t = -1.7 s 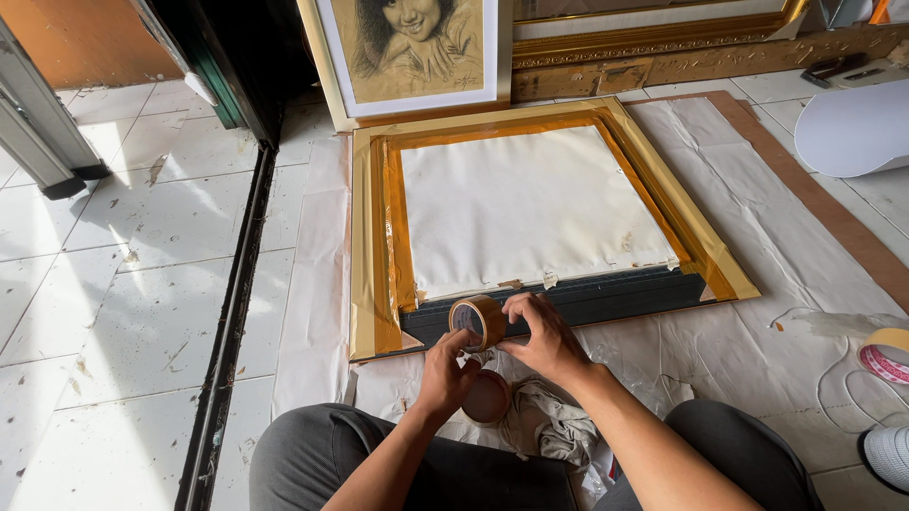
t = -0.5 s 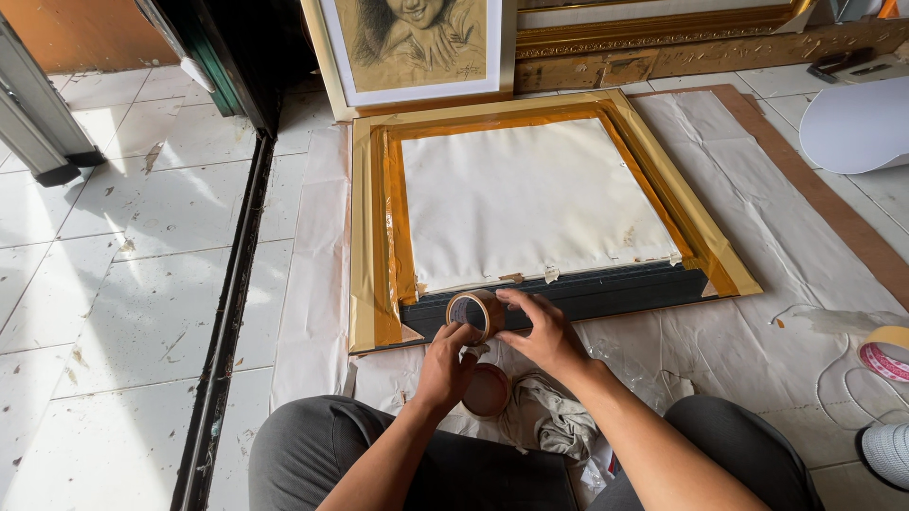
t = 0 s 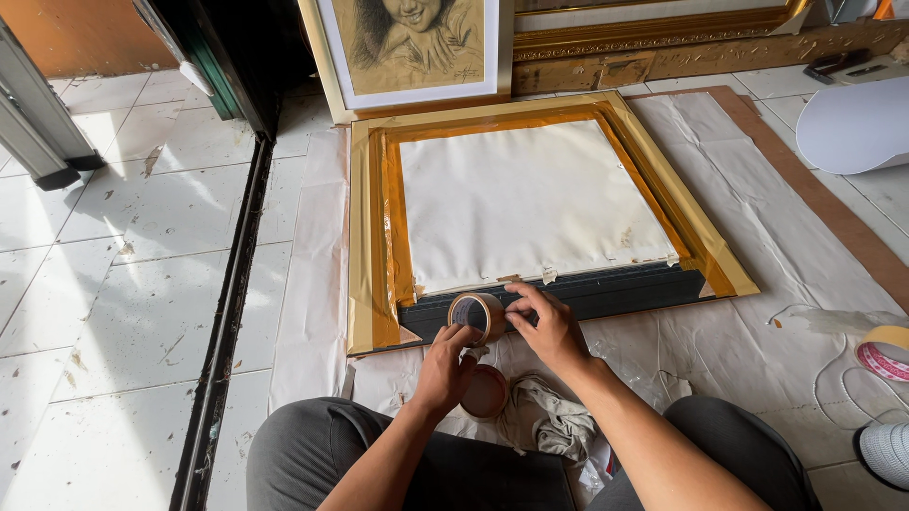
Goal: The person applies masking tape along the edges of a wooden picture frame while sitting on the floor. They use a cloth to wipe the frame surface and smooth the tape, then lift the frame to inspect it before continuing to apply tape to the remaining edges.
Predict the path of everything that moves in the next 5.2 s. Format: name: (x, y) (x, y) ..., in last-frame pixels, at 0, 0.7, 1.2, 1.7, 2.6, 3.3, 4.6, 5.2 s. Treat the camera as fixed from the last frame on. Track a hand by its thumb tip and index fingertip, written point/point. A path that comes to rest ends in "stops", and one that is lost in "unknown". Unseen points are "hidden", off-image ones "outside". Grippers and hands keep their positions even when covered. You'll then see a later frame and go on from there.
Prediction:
brown packing tape roll: (476, 318) (479, 318) (481, 320) (475, 316) (478, 298) (394, 277) stops
left hand: (469, 359)/(481, 346) (469, 359)/(481, 343) (470, 359)/(484, 344) (469, 355)/(480, 341) (462, 311)/(473, 284) (410, 285)/(395, 270) (411, 291)/(403, 276) (408, 297)/(405, 273)
right hand: (511, 315)/(506, 290) (513, 318)/(509, 293) (515, 317)/(516, 305) (510, 315)/(510, 289) (558, 268)/(559, 270) (684, 236)/(689, 245) (686, 239)/(692, 248) (689, 252)/(685, 242)

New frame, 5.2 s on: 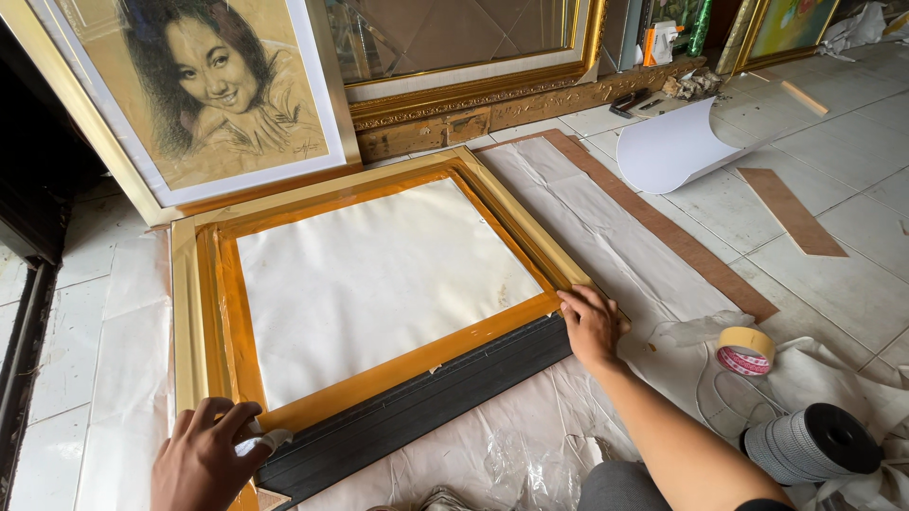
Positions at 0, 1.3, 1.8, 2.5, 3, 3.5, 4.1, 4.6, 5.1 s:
brown packing tape roll: (239, 433) (175, 480) (214, 447) (162, 474) (176, 464) (171, 470) (203, 455) stops
grey wiping cloth: (443, 502) (443, 502) (443, 502) outside (314, 407) (487, 326) (552, 299) (523, 332) (381, 372)
left hand: (267, 446)/(257, 415) (186, 474)/(179, 459) (234, 446)/(236, 434) (209, 465)/(181, 440) (210, 470)/(195, 439) (221, 463)/(197, 422) (337, 475)/(320, 408) (336, 477)/(323, 410) (332, 480)/(326, 428)
right hand: (562, 305)/(557, 296) (559, 303)/(556, 288) (556, 302)/(563, 293) (445, 507)/(437, 493) (339, 440)/(328, 408) (504, 364)/(492, 322) (562, 328)/(558, 289) (516, 348)/(526, 309) (401, 416)/(377, 374)

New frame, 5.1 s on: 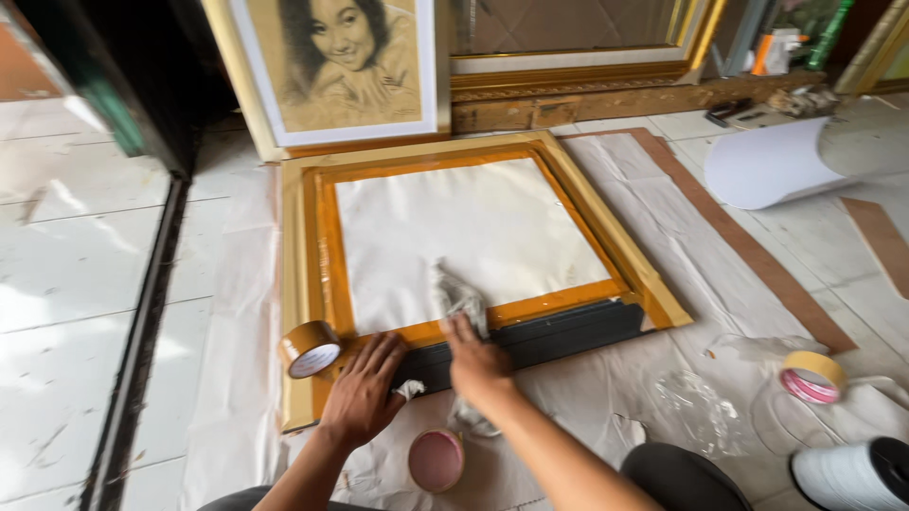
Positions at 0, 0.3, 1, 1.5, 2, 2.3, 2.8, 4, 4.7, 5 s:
brown packing tape roll: (308, 349) (313, 346) (265, 355) (271, 358) (271, 358) (276, 355) (280, 344) (272, 350) (283, 344) (282, 345)
grey wiping cloth: (462, 312) (388, 324) (356, 331) (320, 338) (319, 343) (323, 350) (337, 351) (397, 430) stops
metal cutter blade: hidden hidden hidden hidden (262, 468) (262, 468) (262, 468) (335, 347) stops
left hand: (404, 395)/(406, 351) (327, 367)/(296, 312) (242, 378)/(247, 338) (249, 382)/(257, 342) (247, 380)/(251, 338) (250, 376)/(250, 335) (272, 404)/(248, 384) (297, 359)/(233, 333) (305, 349)/(254, 327) (304, 349)/(253, 329)
right hand: (469, 356)/(452, 317) (412, 372)/(391, 341) (397, 383)/(367, 347) (348, 389)/(332, 364) (345, 390)/(325, 371) (333, 388)/(319, 377) (353, 389)/(347, 372) (323, 358)/(339, 345) (335, 351)/(337, 341) (333, 352)/(337, 341)

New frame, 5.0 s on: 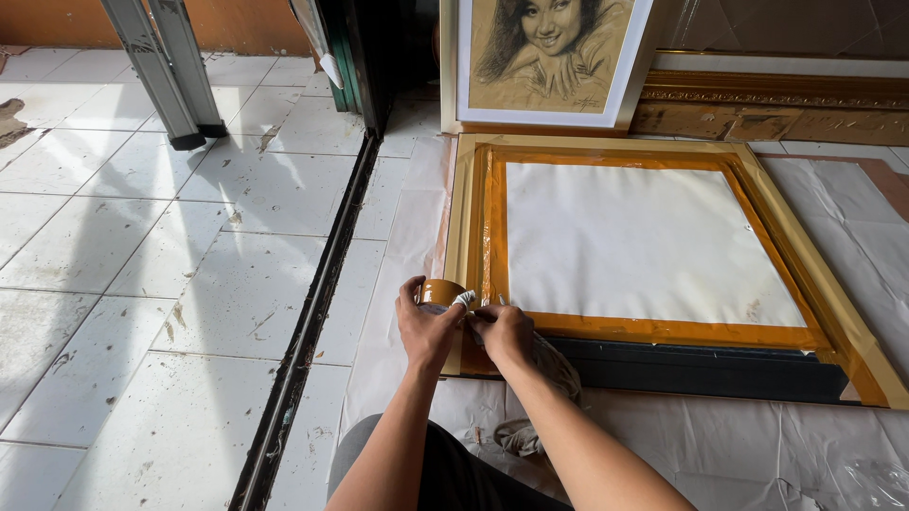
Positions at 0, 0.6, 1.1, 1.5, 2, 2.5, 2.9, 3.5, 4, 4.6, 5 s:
brown packing tape roll: (442, 298) (429, 302) (462, 319) (466, 320) (466, 312) (465, 313) (467, 316) (470, 315) (562, 329) (598, 353) (583, 358)
grey wiping cloth: (547, 397) (536, 397) (558, 270) (561, 240) (572, 245) (599, 370) (586, 363) (623, 351) (703, 391) (715, 442) (652, 466)
metal cutter blade: (476, 317) (522, 358) (605, 213) (583, 271) (584, 279) (586, 287) stops
left hand: (462, 307)/(422, 278) (444, 301)/(409, 298) (455, 307)/(443, 326) (452, 298)/(445, 325) (443, 288)/(445, 324) (441, 290)/(443, 324) (455, 302)/(445, 328) (458, 301)/(449, 330) (538, 303)/(536, 326) (578, 327)/(586, 346) (563, 326)/(580, 345)
right hand: (475, 317)/(478, 308) (526, 369)/(526, 364) (593, 221)/(603, 223) (584, 275)/(589, 272) (522, 275)/(528, 256) (593, 323)/(586, 313) (517, 329)/(513, 328) (552, 329)/(542, 326) (704, 349)/(687, 328) (709, 377)/(724, 385) (616, 338)/(609, 344)

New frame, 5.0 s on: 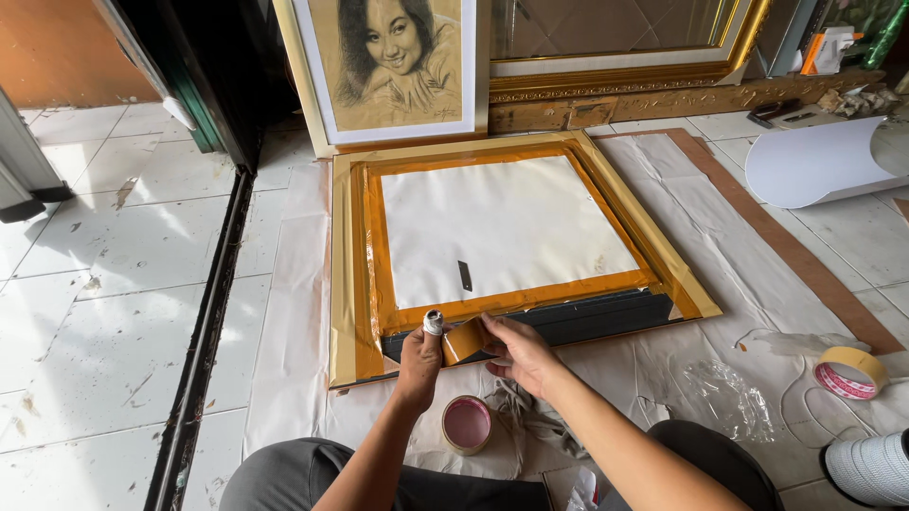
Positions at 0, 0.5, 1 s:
brown packing tape roll: (463, 341) (480, 328) (411, 323)
left hand: (440, 316)/(459, 330) (468, 344)/(480, 304) (427, 340)/(421, 324)
right hand: (481, 316)/(482, 323) (576, 293)/(577, 297) (679, 282)/(687, 276)

